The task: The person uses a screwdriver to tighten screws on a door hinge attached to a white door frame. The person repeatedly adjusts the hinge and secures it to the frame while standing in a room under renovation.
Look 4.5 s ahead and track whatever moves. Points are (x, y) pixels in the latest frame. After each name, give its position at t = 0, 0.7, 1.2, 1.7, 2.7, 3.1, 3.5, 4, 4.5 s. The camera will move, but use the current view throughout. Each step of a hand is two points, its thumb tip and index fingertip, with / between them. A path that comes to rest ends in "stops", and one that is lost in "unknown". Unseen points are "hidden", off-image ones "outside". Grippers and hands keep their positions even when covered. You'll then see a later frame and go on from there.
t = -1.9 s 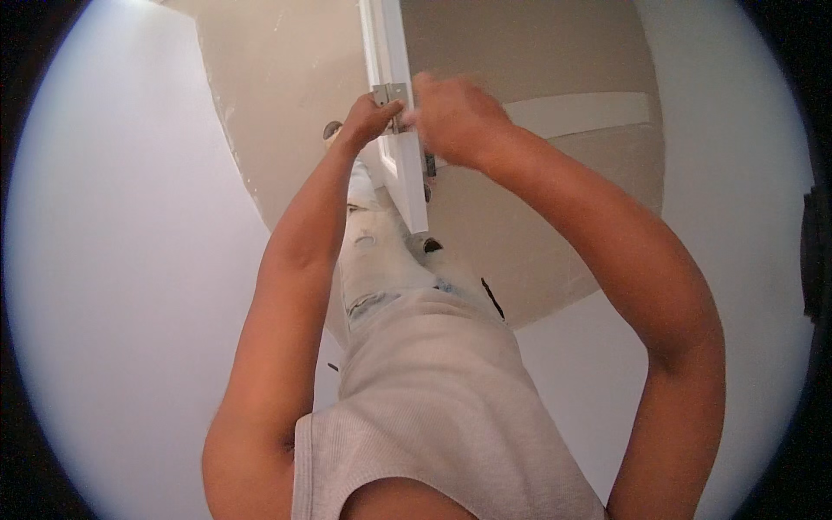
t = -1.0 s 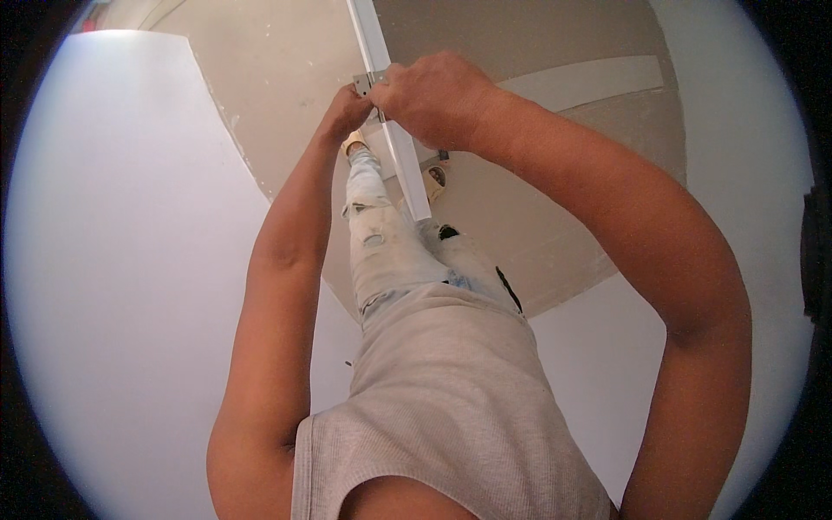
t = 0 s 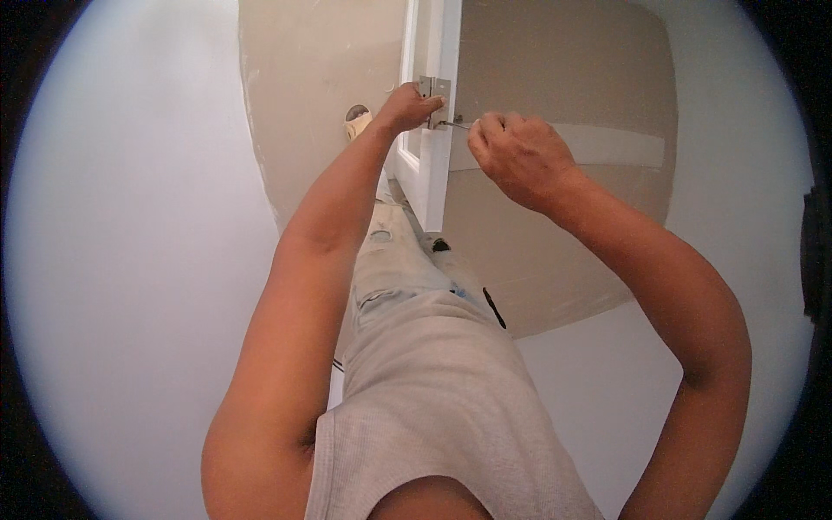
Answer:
red and black screwdriver: (471, 127) (486, 136) (474, 131) (475, 127) (479, 129) (479, 130) (485, 129) (479, 131) (485, 123)
metal door hinge: (434, 101) (442, 103) (442, 102) (441, 101) (446, 103) (448, 102) (453, 100) stops
right hand: (492, 153)/(491, 131) (506, 141)/(512, 128) (495, 155)/(498, 129) (488, 150)/(496, 127) (490, 139)/(496, 142) (488, 139)/(497, 138) (497, 148)/(497, 128) (481, 142)/(496, 135) (496, 130)/(509, 122)

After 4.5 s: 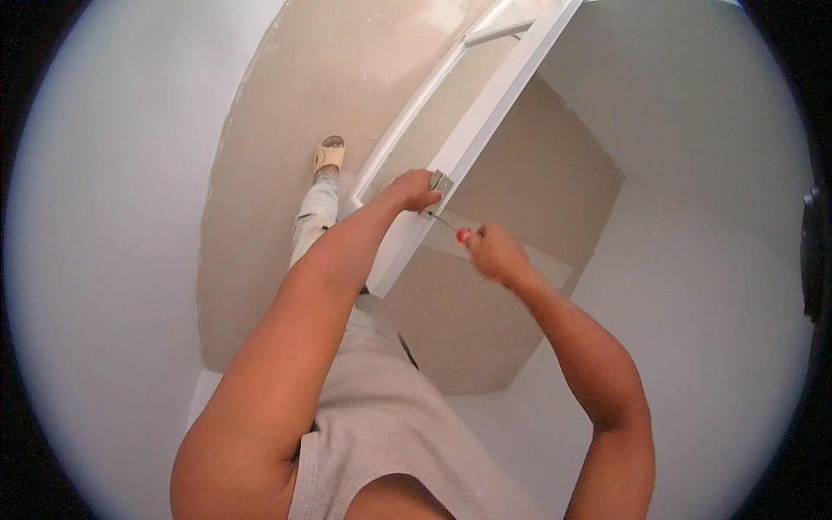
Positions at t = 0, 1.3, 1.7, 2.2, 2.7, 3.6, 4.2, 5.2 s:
red and black screwdriver: (463, 235) (463, 238) (466, 236) (465, 234) (467, 311) (419, 346) (395, 362) (474, 267)
metal door hinge: (437, 191) (437, 191) (436, 189) (434, 190) (419, 184) (408, 176) stops
left hand: (439, 198)/(429, 189) (438, 196)/(431, 189) (439, 194)/(431, 188) (439, 196)/(426, 191) (432, 190)/(414, 185) (414, 180)/(402, 174) (416, 186)/(401, 177) (420, 187)/(406, 178)
right hand: (469, 245)/(479, 241) (467, 248)/(479, 244) (476, 236)/(484, 242) (468, 243)/(477, 239) (466, 315)/(471, 320) (422, 347)/(412, 356) (398, 362)/(390, 370) (473, 264)/(476, 259)

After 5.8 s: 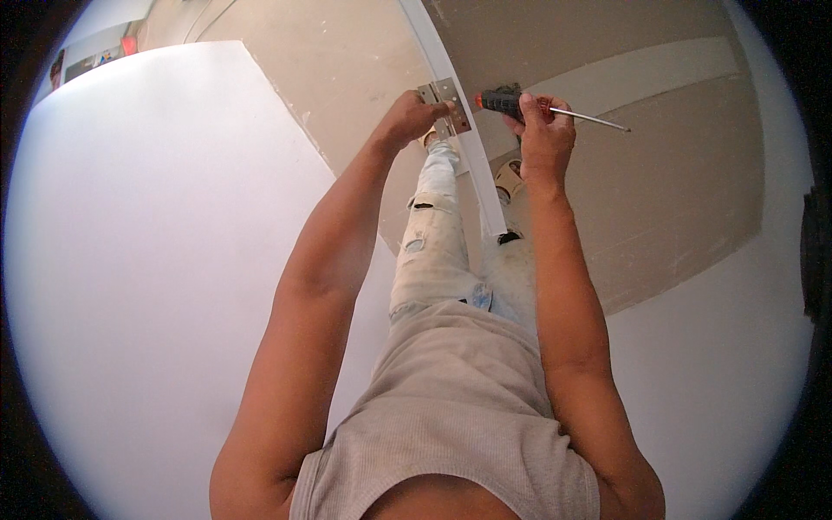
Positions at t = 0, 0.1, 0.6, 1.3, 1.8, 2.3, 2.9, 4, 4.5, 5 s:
red and black screwdriver: (536, 108) (505, 114) (523, 113) (595, 200) (581, 247) (588, 247) (597, 247) (606, 255) (602, 247) (593, 183)
left hand: (452, 106)/(445, 112) (455, 103)/(446, 112) (455, 106)/(444, 114) (456, 107)/(446, 108) (451, 106)/(443, 109) (454, 105)/(444, 106) (455, 105)/(442, 107) (441, 106)/(442, 107) (438, 96)/(436, 92) (457, 131)/(436, 114)
right hand: (511, 100)/(518, 100) (489, 108)/(500, 106) (515, 102)/(519, 105) (590, 190)/(593, 195) (575, 239)/(579, 240) (581, 236)/(585, 240) (592, 238)/(594, 239) (600, 247)/(604, 249) (596, 240)/(600, 241) (585, 177)/(587, 178)

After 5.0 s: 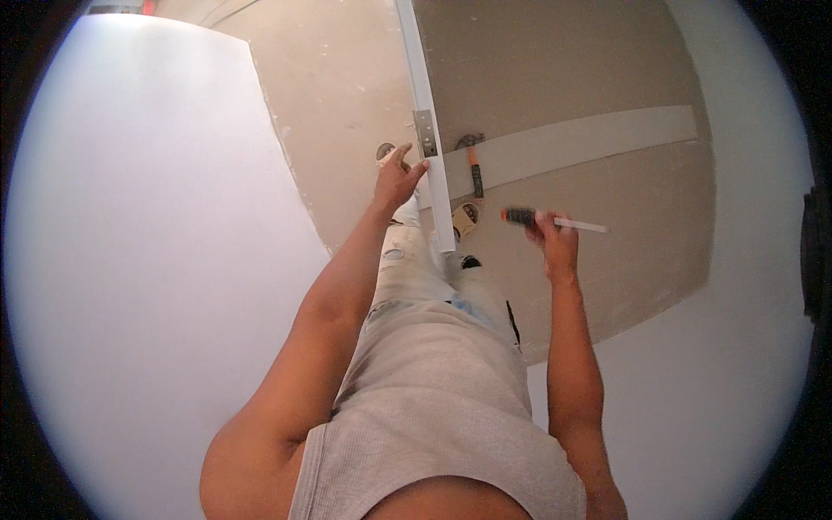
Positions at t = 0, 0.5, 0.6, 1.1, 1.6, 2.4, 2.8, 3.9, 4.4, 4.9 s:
red and black screwdriver: (546, 220) (417, 81) (409, 84) (412, 93) (420, 91) (532, 270) (520, 252) (506, 208) (475, 147) (443, 138)
small dark screw: hidden hidden hidden hidden hidden hidden hidden (463, 162) (458, 140) (443, 139)
left hand: (425, 163)/(408, 147) (425, 158)/(412, 135) (426, 159)/(413, 135) (428, 162)/(415, 138) (427, 160)/(413, 135) (416, 222)/(422, 216) (452, 218)/(456, 217) (457, 153)/(462, 162) (455, 135)/(463, 143) (440, 140)/(450, 143)
right hand: (540, 214)/(540, 216) (402, 87)/(408, 78) (396, 93)/(402, 82) (399, 97)/(402, 100) (410, 95)/(412, 90) (534, 259)/(527, 267) (519, 264)/(519, 251) (513, 228)/(519, 215) (478, 175)/(493, 150) (442, 166)/(458, 140)

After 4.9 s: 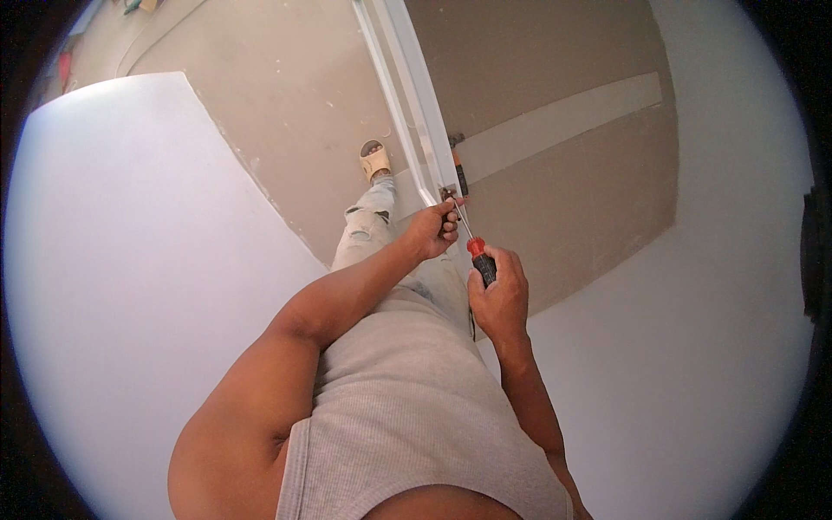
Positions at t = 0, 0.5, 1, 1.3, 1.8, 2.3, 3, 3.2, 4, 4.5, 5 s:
red and black screwdriver: (476, 246) (470, 245) (469, 247) (468, 248) (468, 248) (466, 250) (464, 250) (463, 250) (461, 254) (476, 235) (479, 239)
left hand: (450, 201)/(460, 203) (447, 204)/(458, 205) (447, 206)/(457, 208) (445, 208)/(455, 210) (444, 208)/(456, 211) (445, 209)/(455, 212) (443, 209)/(453, 211) (443, 209)/(453, 211) (449, 209)/(460, 216) (462, 208)/(470, 211) (477, 225)/(473, 222)
right hand: (477, 274)/(490, 249) (472, 274)/(484, 249) (470, 276)/(483, 250) (469, 276)/(481, 251) (470, 278)/(478, 250) (467, 281)/(476, 252) (466, 281)/(475, 254) (466, 281)/(474, 254) (460, 274)/(473, 258) (477, 242)/(487, 238) (482, 246)/(490, 246)

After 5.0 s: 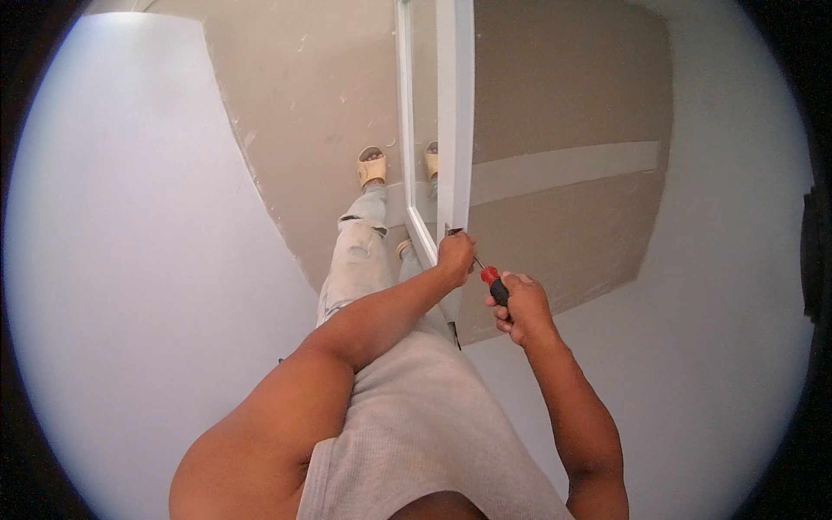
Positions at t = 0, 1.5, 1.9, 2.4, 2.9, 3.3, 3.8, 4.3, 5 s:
red and black screwdriver: (490, 274) (478, 271) (481, 272) (482, 259) (499, 250) (496, 257) (487, 266) stops
left hand: (475, 256)/(469, 252) (452, 248)/(445, 260) (454, 242)/(437, 232) (453, 234)/(438, 214) (467, 222)/(453, 206) (469, 232)/(455, 219) (452, 219)/(470, 196) (444, 221)/(463, 210) (447, 220)/(463, 210)
right hand: (493, 282)/(497, 282) (476, 287)/(483, 282) (486, 286)/(494, 274) (487, 269)/(495, 261) (510, 255)/(513, 256) (497, 271)/(514, 263) (491, 282)/(503, 276) (480, 274)/(491, 273) (484, 283)/(499, 274)

